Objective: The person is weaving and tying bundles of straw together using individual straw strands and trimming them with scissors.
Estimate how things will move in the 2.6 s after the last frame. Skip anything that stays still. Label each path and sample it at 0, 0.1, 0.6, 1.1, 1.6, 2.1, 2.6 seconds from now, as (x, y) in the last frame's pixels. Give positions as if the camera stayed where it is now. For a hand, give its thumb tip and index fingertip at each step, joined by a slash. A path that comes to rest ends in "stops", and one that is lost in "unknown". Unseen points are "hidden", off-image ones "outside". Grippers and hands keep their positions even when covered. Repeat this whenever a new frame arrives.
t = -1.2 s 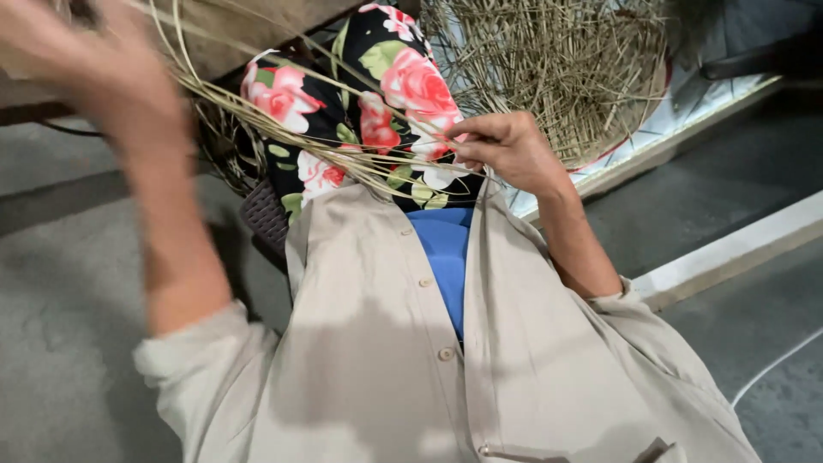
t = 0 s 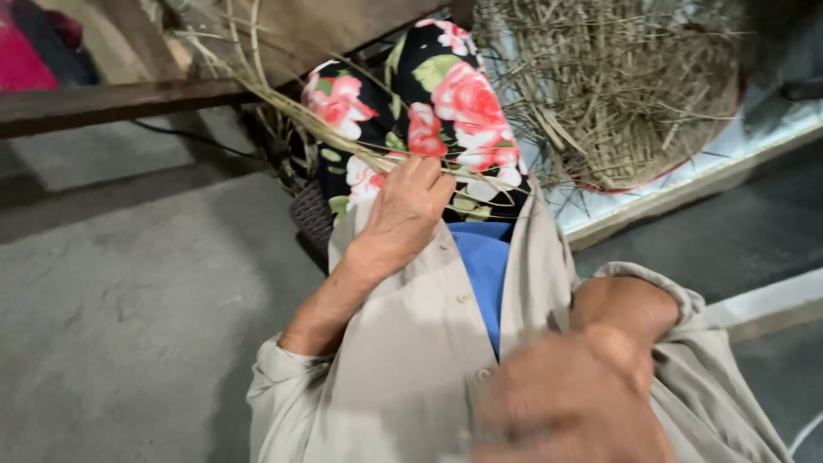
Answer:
single straw strand: hidden (369, 76) (390, 99) (386, 89) (413, 85) (417, 82) (405, 85)
left hand: (445, 185)/(440, 195) (438, 187)/(437, 194) (416, 171)/(417, 171) (410, 165)/(410, 159) (482, 185)/(477, 183) (473, 186)/(473, 184) (458, 185)/(454, 183)
right hand: (489, 412)/(446, 401) (467, 369)/(429, 366) (556, 149)/(544, 142) (503, 195)/(519, 199) (488, 200)/(494, 196) (478, 182)/(480, 180) (513, 73)/(514, 72)

